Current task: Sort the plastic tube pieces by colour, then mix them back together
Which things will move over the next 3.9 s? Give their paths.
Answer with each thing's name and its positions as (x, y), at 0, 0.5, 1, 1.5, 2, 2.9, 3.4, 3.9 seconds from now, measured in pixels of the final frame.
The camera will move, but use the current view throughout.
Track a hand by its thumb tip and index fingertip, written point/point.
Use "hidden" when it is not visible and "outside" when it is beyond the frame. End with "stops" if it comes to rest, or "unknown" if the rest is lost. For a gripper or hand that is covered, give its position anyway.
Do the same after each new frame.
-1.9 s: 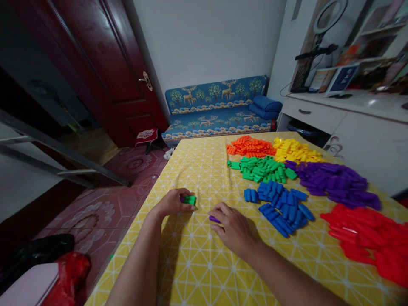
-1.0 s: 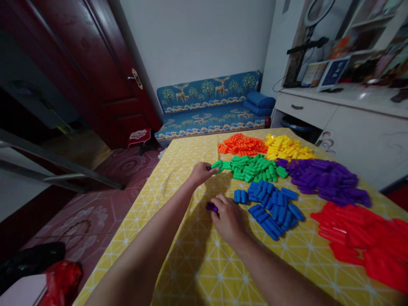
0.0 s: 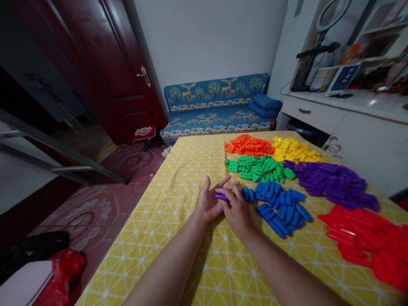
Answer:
purple plastic tube piece: (211, 186) (222, 188) (227, 192) (232, 189) hidden hidden hidden hidden
purple plastic tube piece: (221, 196) (224, 197) (235, 198) (235, 195) (308, 159) hidden hidden hidden
left hand: (207, 175)/(230, 176) (212, 175)/(230, 175) (236, 192)/(237, 181) (228, 186)/(231, 175) (222, 180)/(228, 177) (230, 184)/(236, 186) stops
right hand: (224, 199)/(216, 191) (224, 198)/(218, 191) (231, 196)/(226, 191) (227, 193)/(226, 185) (304, 162)/(302, 162) (225, 204)/(216, 190) stops

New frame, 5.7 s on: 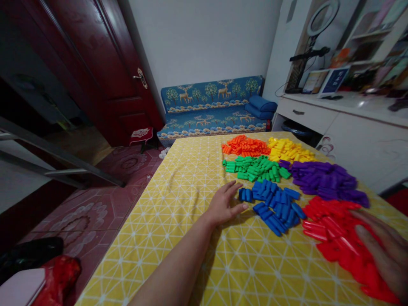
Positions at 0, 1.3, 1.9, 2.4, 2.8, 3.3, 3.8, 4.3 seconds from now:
pile of red tube pieces: (344, 238) (222, 234) (216, 234) (215, 235) (215, 235) (211, 233) (200, 232) (192, 228)
pile of blue tube pieces: (275, 205) (223, 188) (204, 192) (210, 194) (210, 194) (193, 195) (190, 191) (190, 191)
left hand: (248, 207)/(243, 185) (212, 179)/(218, 178) (197, 173)/(208, 172) (198, 172)/(206, 175) (205, 175)/(210, 176) (189, 172)/(198, 172) stops
right hand: (354, 231)/(345, 213) (241, 188)/(242, 182) (213, 187)/(208, 182) (313, 198)/(313, 197) (266, 196)/(266, 187) (209, 177)/(206, 173) (212, 255)/(214, 208) (269, 189)/(266, 175)

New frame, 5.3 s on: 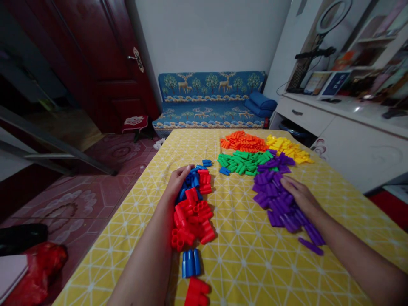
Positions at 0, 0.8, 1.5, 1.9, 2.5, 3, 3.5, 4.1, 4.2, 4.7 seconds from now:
pile of red tube pieces: (193, 219) (193, 219) (193, 219) (193, 219) (193, 219) (193, 219) (193, 219) (193, 219) (187, 222) (186, 227)
pile of purple tube pieces: (282, 198) (221, 212) (221, 212) (221, 212) (221, 212) (221, 212) (219, 214) (219, 213) (216, 208) (216, 204)
pile of green tube pieces: (245, 162) (247, 163) (232, 170) (224, 170) (210, 170) (212, 170) (202, 169) (203, 163) stops
left hand: (191, 166)/(195, 167) (193, 167)/(196, 165) (194, 166)/(197, 164) (193, 166)/(197, 164) (190, 164)/(193, 160) (190, 164)/(194, 161) (189, 164)/(192, 161) (186, 164)/(190, 161) (184, 163)/(189, 161) (182, 162)/(186, 161)
right hand: (281, 180)/(276, 175) (272, 153)/(271, 151) (258, 152)/(259, 146) (238, 155)/(236, 156) (203, 156)/(199, 156) (264, 225)/(272, 193) (209, 170)/(212, 152) (229, 243)/(236, 205) (221, 226)/(229, 193) (248, 191)/(248, 180)

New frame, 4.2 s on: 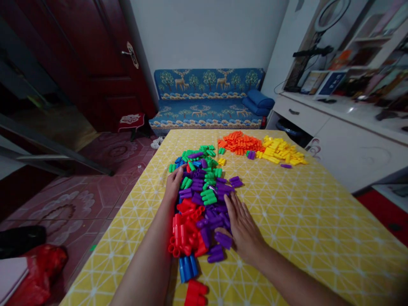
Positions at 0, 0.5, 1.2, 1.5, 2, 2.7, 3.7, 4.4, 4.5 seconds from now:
pile of red tube pieces: (186, 229) (184, 231) (175, 223) stops
pile of purple tube pieces: (214, 212) (213, 209) (215, 201) (204, 194) (200, 190) stops
pile of yellow tube pieces: (281, 151) (281, 151) (281, 151) (281, 151) (279, 152) (273, 157) (267, 171) (272, 177) (272, 177)
left hand: (182, 168)/(187, 165) (180, 167)/(183, 165) (219, 244)/(227, 225) (245, 200)/(241, 182) (242, 198)/(238, 185) (241, 196)/(238, 185) (238, 197)/(238, 185) stops
right hand: (219, 229)/(226, 198) (244, 196)/(245, 184) (228, 188)/(227, 177) (279, 165)/(280, 161) (283, 165)/(281, 163) (262, 163)/(260, 155) (259, 138)/(264, 134) (269, 142)/(267, 144) unknown

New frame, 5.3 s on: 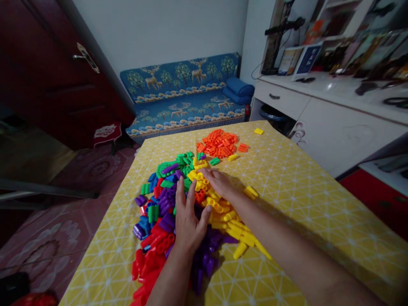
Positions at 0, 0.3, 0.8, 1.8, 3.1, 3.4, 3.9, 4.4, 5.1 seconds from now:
pile of yellow tube pieces: (220, 204) (220, 218) (217, 211) (211, 197) stops
pile of orange tube pieces: (219, 144) (219, 144) (219, 144) (219, 144) (221, 154) (222, 155) (224, 164) (224, 168) (225, 174)
left hand: (208, 204)/(196, 181) (198, 208)/(193, 188) (200, 208)/(201, 192) (200, 207)/(204, 194) (216, 156)/(210, 147) (216, 151)/(212, 144) (215, 136)/(212, 136) unknown
right hand: (200, 169)/(193, 173) (208, 187)/(197, 181) (225, 216)/(229, 187) (246, 136)/(251, 131) (231, 146)/(230, 142) (226, 150)/(224, 146) (239, 136)/(238, 148) (236, 138)/(236, 148) (236, 138)/(235, 148)

